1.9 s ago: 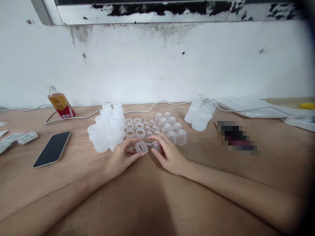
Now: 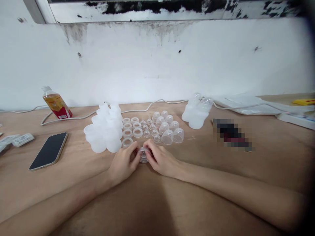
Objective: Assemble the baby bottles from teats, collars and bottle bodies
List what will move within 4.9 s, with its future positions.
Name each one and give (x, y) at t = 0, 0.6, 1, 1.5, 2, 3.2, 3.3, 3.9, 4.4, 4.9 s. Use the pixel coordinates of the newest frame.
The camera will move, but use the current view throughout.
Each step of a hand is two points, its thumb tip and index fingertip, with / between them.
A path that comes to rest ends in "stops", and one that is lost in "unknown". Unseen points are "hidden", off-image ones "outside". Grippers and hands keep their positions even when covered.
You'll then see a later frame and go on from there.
translucent screw collar: (143, 155) (143, 153) (143, 155) (142, 152) (143, 154) (142, 149) (142, 150) (141, 150) (142, 149) (146, 149)
left hand: (141, 152)/(140, 156) (138, 155)/(140, 153) (140, 159)/(144, 151) (139, 154)/(141, 150) (141, 152)/(140, 152) (139, 152)/(142, 147) (139, 153)/(142, 148) (138, 154)/(141, 148) (139, 154)/(142, 148) (145, 156)/(144, 146)
right hand: (147, 153)/(145, 151) (149, 156)/(143, 150) (148, 157)/(142, 150) (146, 153)/(141, 149) (145, 151)/(142, 151) (146, 148)/(141, 147) (146, 149)/(141, 148) (144, 153)/(141, 149) (145, 153)/(141, 147) (147, 148)/(139, 142)

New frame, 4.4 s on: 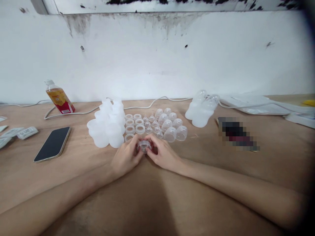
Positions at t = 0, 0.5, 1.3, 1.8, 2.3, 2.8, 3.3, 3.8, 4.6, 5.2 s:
translucent screw collar: (144, 146) (148, 145) (148, 139) (150, 136) (152, 136) (149, 138) (150, 138) (151, 140) (152, 142) (158, 150)
clear silicone teat: (144, 146) (150, 147) (151, 139) (155, 135) (157, 133) (156, 136) (157, 137) (157, 137) (157, 141) (156, 136)
frosted white bottle body: (115, 132) (115, 132) (126, 142) (138, 147) (139, 145) (136, 145) (138, 145) (139, 146) (139, 147) (145, 152)
left hand: (141, 150)/(144, 144) (147, 152)/(146, 142) (128, 142)/(126, 130) (145, 157)/(139, 139) (140, 152)/(138, 136) (139, 152)/(139, 135) (140, 153)/(141, 136) (140, 154)/(142, 137) (140, 154)/(142, 137) (143, 157)/(146, 141)
right hand: (148, 149)/(143, 143) (150, 144)/(141, 138) (151, 135)/(145, 131) (154, 136)/(150, 126) (156, 135)/(154, 129) (152, 145)/(149, 133) (151, 146)/(145, 133) (153, 145)/(146, 136) (153, 152)/(144, 138) (151, 137)/(158, 152)

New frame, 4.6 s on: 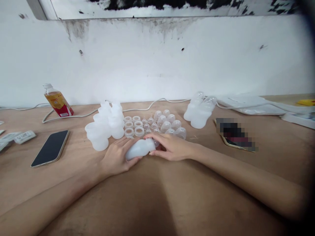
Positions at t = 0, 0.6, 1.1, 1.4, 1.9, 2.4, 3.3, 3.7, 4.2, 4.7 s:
translucent screw collar: (151, 144) (157, 153) (148, 136) (145, 134) (137, 127) (139, 128) (145, 134) (147, 135) (149, 137) (151, 139)
clear silicone teat: (157, 144) (155, 138) (154, 134) (150, 130) (140, 120) (143, 121) (150, 130) (154, 131) (155, 134) (158, 135)
frosted white bottle body: (138, 149) (145, 155) (136, 144) (134, 142) (129, 139) (130, 140) (133, 144) (136, 145) (138, 148) (136, 159)
clear domed cap: (170, 134) (170, 134) (168, 136) (166, 140) (155, 133) (155, 134) (157, 129) (155, 131) (155, 134) (158, 135)
left hand: (140, 157)/(141, 140) (143, 160)/(145, 144) (140, 151)/(138, 136) (138, 148)/(135, 135) (134, 142)/(131, 136) (135, 143)/(132, 136) (139, 150)/(137, 137) (140, 151)/(139, 139) (143, 154)/(144, 144) (140, 155)/(146, 158)
right hand: (152, 154)/(143, 141) (150, 139)/(157, 155) (163, 131)/(165, 127) (163, 137)/(165, 133) (163, 130)/(157, 130) (161, 130)/(156, 130) (157, 131)/(155, 121) (153, 137)/(149, 125) (152, 143)/(148, 130) (154, 147)/(149, 131)

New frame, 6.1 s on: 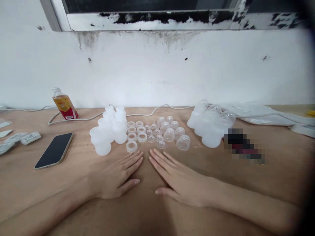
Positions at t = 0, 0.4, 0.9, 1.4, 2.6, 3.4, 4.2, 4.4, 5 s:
translucent screw collar: (132, 147) (132, 147) (132, 147) (139, 153) (141, 147) (141, 147) (146, 148) (149, 151) (149, 154)
clear silicone teat: (161, 144) (161, 144) (161, 144) (159, 144) (157, 145) (155, 141) (148, 146) (148, 150) (148, 151)
left hand: (139, 181)/(147, 157) (138, 184)/(146, 157) (138, 170)/(143, 161) (140, 159)/(144, 148) (141, 153)/(140, 142) (142, 153)/(140, 142) (147, 154)/(145, 144) (148, 156)/(147, 146) (145, 152)/(146, 152)
right hand: (158, 185)/(150, 154) (156, 189)/(148, 160) (155, 169)/(151, 163) (161, 148)/(155, 142) (155, 147)/(156, 145) (158, 144)/(158, 139) (153, 153)/(143, 151) (153, 149)/(148, 139) (151, 151)/(146, 149)

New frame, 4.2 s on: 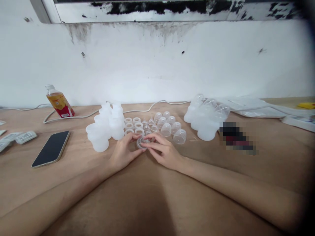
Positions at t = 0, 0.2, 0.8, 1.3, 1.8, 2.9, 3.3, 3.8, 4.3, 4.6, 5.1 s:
translucent screw collar: (142, 143) (145, 146) (145, 149) (144, 150) (144, 148) (143, 147) (143, 146) (144, 148) stops
clear silicone teat: (145, 142) (145, 145) (145, 147) (144, 148) (144, 146) (143, 145) (143, 143) (144, 146) stops
left hand: (145, 149)/(142, 140) (145, 152)/(144, 141) (142, 147)/(143, 147) (141, 147)/(143, 147) (142, 150)/(143, 146) (139, 150)/(142, 146) (141, 145)/(142, 141) (141, 146)/(141, 144) stops
right hand: (150, 148)/(140, 147) (150, 144)/(145, 134) (148, 147)/(144, 145) (147, 148)/(141, 145) (147, 150)/(140, 145) (146, 151)/(140, 143) (148, 145)/(141, 139) (147, 145)/(142, 144) (147, 146)/(140, 142) (147, 147)/(141, 144) (146, 146)/(140, 145)

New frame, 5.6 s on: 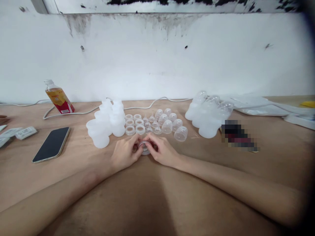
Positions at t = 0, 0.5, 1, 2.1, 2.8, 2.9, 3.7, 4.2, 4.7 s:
translucent screw collar: (145, 149) (144, 144) (143, 142) (147, 133) (154, 129) (152, 130) (151, 134) (152, 137) (150, 136)
clear silicone teat: (145, 146) (144, 142) (143, 142) (151, 132) (158, 126) (157, 128) (157, 131) (158, 136) (157, 134)
frosted white bottle body: (98, 134) (98, 134) (98, 134) (128, 141) (138, 136) (138, 139) (136, 142) (136, 141) (135, 139)
left hand: (141, 146)/(141, 145) (140, 145)/(142, 141) (143, 146)/(143, 140) (131, 140)/(121, 137) (142, 144)/(139, 124) (141, 145)/(138, 128) (139, 141)/(142, 136) (141, 146)/(141, 133) (140, 146)/(141, 132)
right hand: (147, 144)/(144, 145) (148, 143)/(142, 139) (148, 146)/(142, 139) (152, 131)/(148, 124) (157, 131)/(159, 125) (155, 133)/(157, 125) (155, 141)/(150, 125) (151, 137)/(152, 135) (152, 137)/(149, 136)

